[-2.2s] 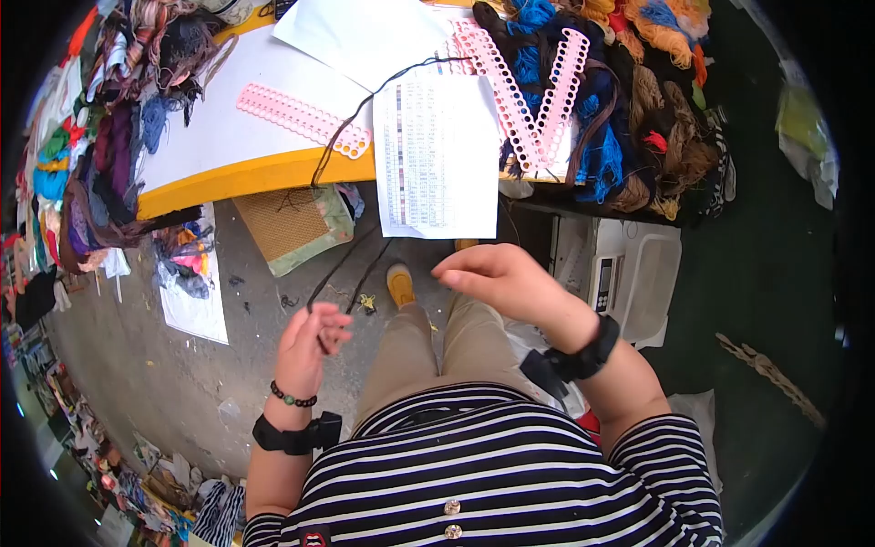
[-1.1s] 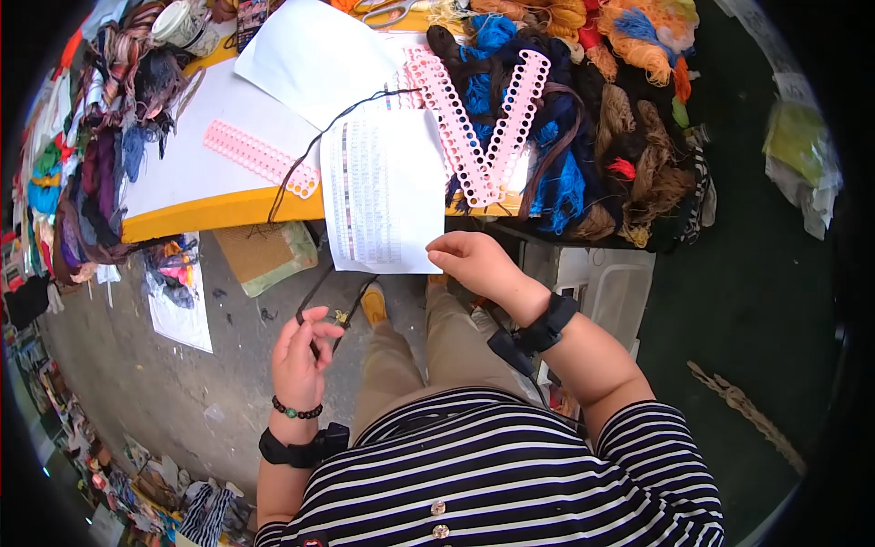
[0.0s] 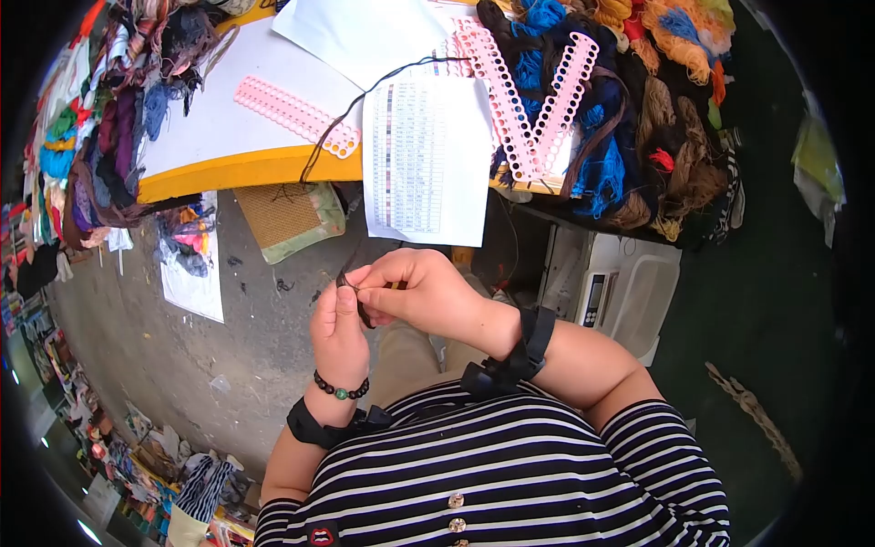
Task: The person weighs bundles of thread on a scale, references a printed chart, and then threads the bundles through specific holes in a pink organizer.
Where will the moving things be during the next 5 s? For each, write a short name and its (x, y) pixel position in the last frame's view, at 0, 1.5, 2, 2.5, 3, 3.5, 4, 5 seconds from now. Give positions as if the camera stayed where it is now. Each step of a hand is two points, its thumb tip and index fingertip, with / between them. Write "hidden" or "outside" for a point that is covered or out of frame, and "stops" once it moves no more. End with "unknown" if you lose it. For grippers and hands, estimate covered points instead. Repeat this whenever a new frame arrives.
pink thread organizer with threads: (499, 100) (499, 100) (499, 100) (499, 100) (499, 100) (499, 100) (492, 83) (494, 82)
dark thread bundle: (350, 287) (359, 282) (353, 286) (353, 290) (280, 312) (244, 326) (451, 94) (460, 80)
thin dark thread strand: hidden hidden hidden hidden (491, 232) hidden hidden (489, 115)
left hand: (346, 288)/(362, 268) (355, 286)/(379, 275) (350, 287)/(374, 274) (368, 304)/(378, 265) (252, 319)/(241, 293) (198, 300)/(205, 281) (478, 93)/(483, 100) (495, 98)/(486, 86)
right hand: (369, 294)/(365, 301) (380, 297)/(379, 304) (378, 298)/(374, 304) (378, 295)/(374, 305) (766, 203)/(758, 197) (735, 141)/(730, 133) (512, 96)/(511, 106) (514, 92)/(511, 108)

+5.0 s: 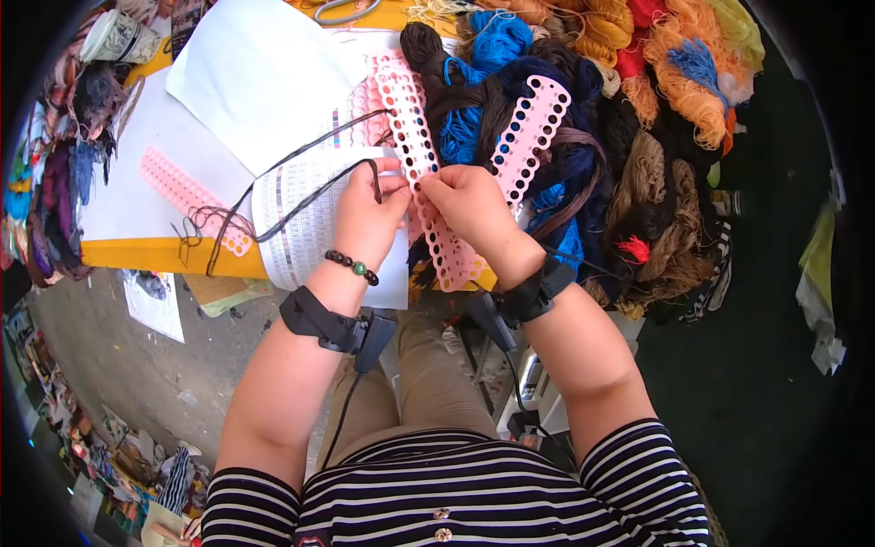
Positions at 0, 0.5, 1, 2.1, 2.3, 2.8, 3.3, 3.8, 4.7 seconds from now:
printed chart sheet: (314, 222) (314, 222) (314, 222) (314, 222) (314, 222) (327, 242) (316, 282) (307, 296) (292, 326)
pink thread organizer with threads: (414, 150) (411, 150) (412, 144) (406, 174) (395, 203) (379, 225) stops
dark thread bundle: (358, 164) (340, 155) (363, 162) (105, 345) (107, 407) (163, 449) (190, 427) (192, 420) (207, 423)
thin dark thread strand: (414, 185) (403, 185) (405, 190) (276, 174) (250, 170) stops
left hand: (404, 189)/(396, 166) (386, 179)/(377, 153) (410, 183)/(406, 147) (62, 334)/(67, 310) (78, 407)/(78, 391) (141, 463)/(137, 453) (164, 421)/(169, 413) (169, 411)/(173, 404) (180, 411)/(187, 405)
right hand: (429, 181)/(426, 202) (423, 183)/(426, 180) (425, 175)/(418, 174) (406, 189)/(406, 188) (429, 264)/(427, 267) (367, 325)/(388, 301) (380, 337)/(374, 332) stops

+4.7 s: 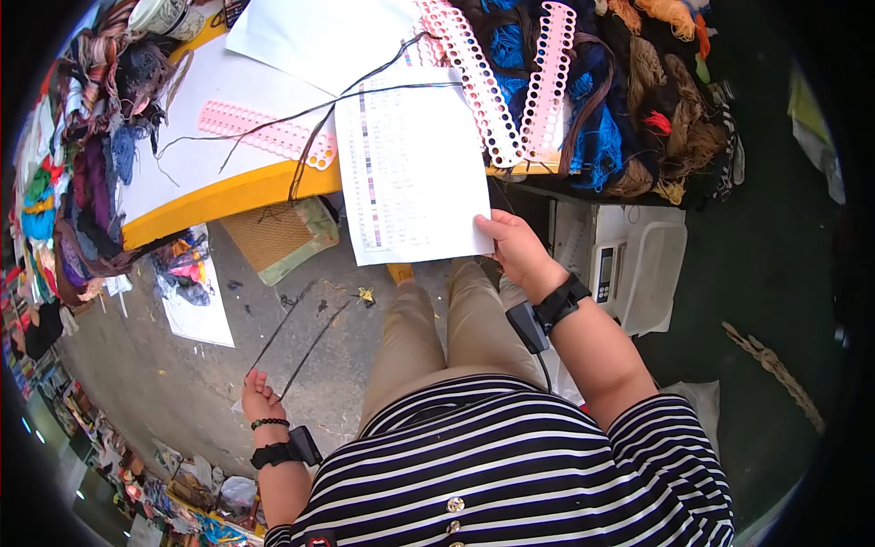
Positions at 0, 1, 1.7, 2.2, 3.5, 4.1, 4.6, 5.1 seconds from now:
printed chart sheet: (413, 167) (412, 149) stops
dark thread bundle: (278, 386) (262, 409) (175, 536) hidden outside (717, 301) hidden hidden
left hand: (245, 377)/(254, 369) (221, 389)/(230, 376) (127, 502)/(143, 495) unknown
right hand: (479, 216)/(468, 218) (502, 221)/(502, 208) outside unknown

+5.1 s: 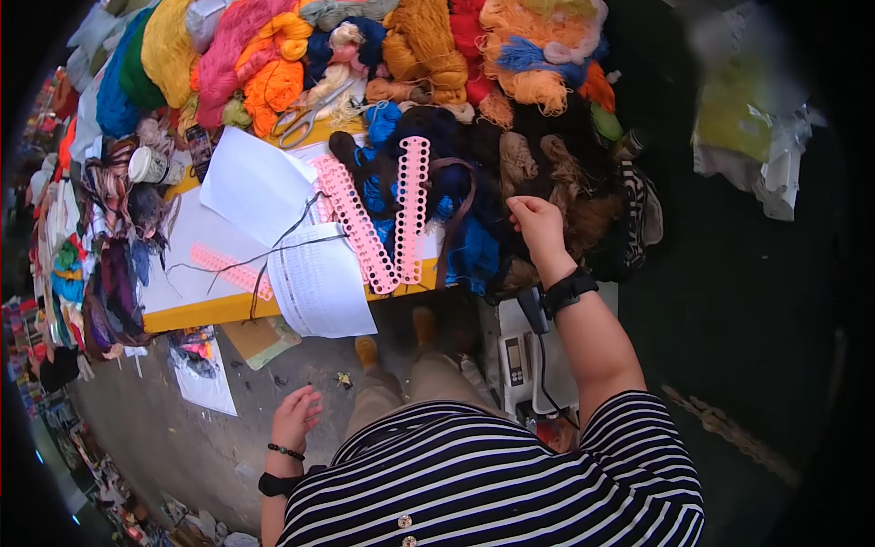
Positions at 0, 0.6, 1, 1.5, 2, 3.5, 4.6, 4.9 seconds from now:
dark brown thread skein: (358, 161) (345, 147) (353, 112) (347, 10) hidden (193, 420) (204, 392) (208, 387)
left hand: (305, 396)/(310, 389) (299, 421)/(303, 415) (293, 417)/(299, 412) (275, 391)/(282, 381) (117, 505)/(97, 470) (174, 519)/(149, 487) (174, 494)/(159, 463) (181, 496)/(160, 467)
right hand: (510, 201)/(507, 204) (343, 154)/(358, 147) (337, 107)/(342, 99) unknown

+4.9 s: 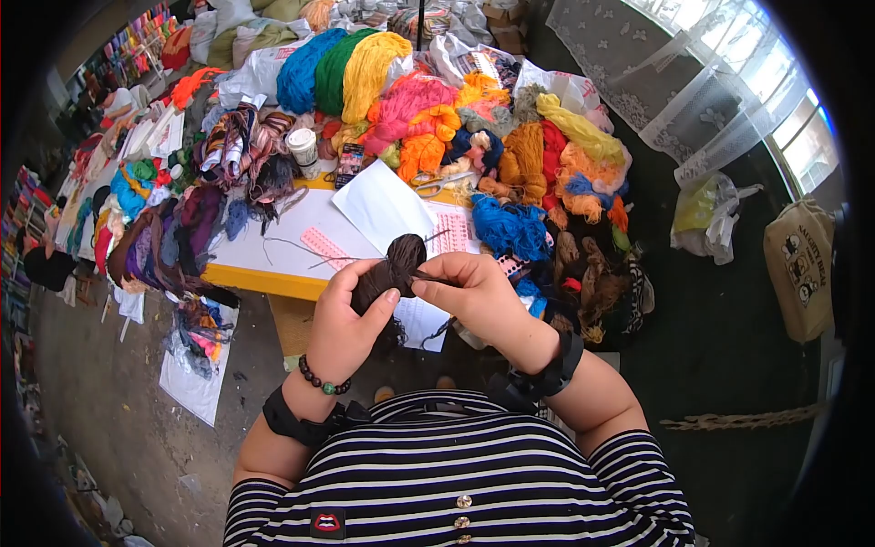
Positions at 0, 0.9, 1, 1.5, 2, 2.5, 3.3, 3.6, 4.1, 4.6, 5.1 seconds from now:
dark brown thread skein: (387, 278) (393, 279) (396, 282) (349, 317) (322, 315) (410, 223) (557, 280) stops
dark brown thread bundle: hidden hidden hidden (505, 308) (622, 376) (675, 328) (649, 223) (641, 206) (498, 287) (456, 333) (483, 331)
left hand: (393, 294)/(381, 269) (397, 298)/(385, 274) (400, 300)/(387, 275) (339, 289)/(361, 279) (357, 270)/(375, 272) (547, 198)/(550, 195) (603, 294)/(599, 308) (496, 310)/(494, 322) (472, 310)/(481, 295) (450, 332)/(455, 341) (428, 354)/(431, 351)
right hand: (419, 290)/(412, 283) (424, 296)/(415, 291) (419, 301)/(415, 294) (575, 308)/(566, 318) (707, 354)/(697, 351) (669, 325)/(673, 323) (702, 195)/(692, 194) (755, 105)/(760, 125) (533, 291)/(531, 290) (460, 325)/(457, 321) (503, 301)/(499, 305)

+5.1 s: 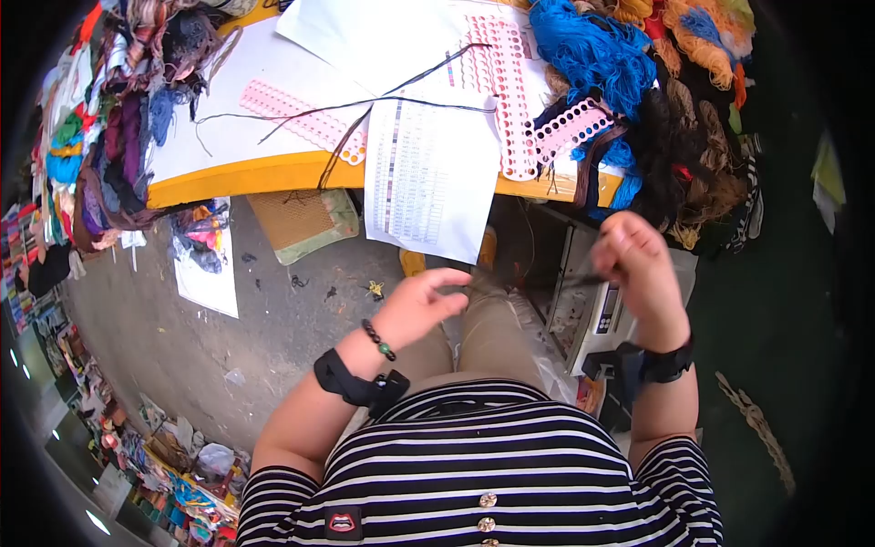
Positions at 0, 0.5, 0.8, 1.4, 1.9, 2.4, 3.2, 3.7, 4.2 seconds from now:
printed chart sheet: (431, 178) (431, 161) (432, 172) (430, 176) (422, 173) (421, 176) (458, 129) stops
pink thread organizer with threads: (510, 101) (510, 101) (510, 101) (510, 101) (513, 101) (527, 96) (519, 95) stops
dark brown thread bundle: (567, 280) (499, 213) hidden hidden hidden hidden (514, 167) (515, 168) (490, 162)
left hand: (460, 294)/(466, 281) (375, 204)/(367, 191) (383, 212)/(386, 207) (377, 214)/(379, 212) (364, 211)/(368, 207) (364, 209)/(361, 202) (505, 169)/(495, 150) (509, 166)/(502, 139) (460, 159)/(455, 139)
right hand: (614, 227)/(604, 231) (484, 218)/(500, 208) (477, 218)/(485, 217) (504, 215)/(509, 216) (529, 168)/(536, 178) (549, 164)/(547, 171) (524, 164)/(519, 169) (523, 156)/(519, 176) (513, 158)/(513, 164)

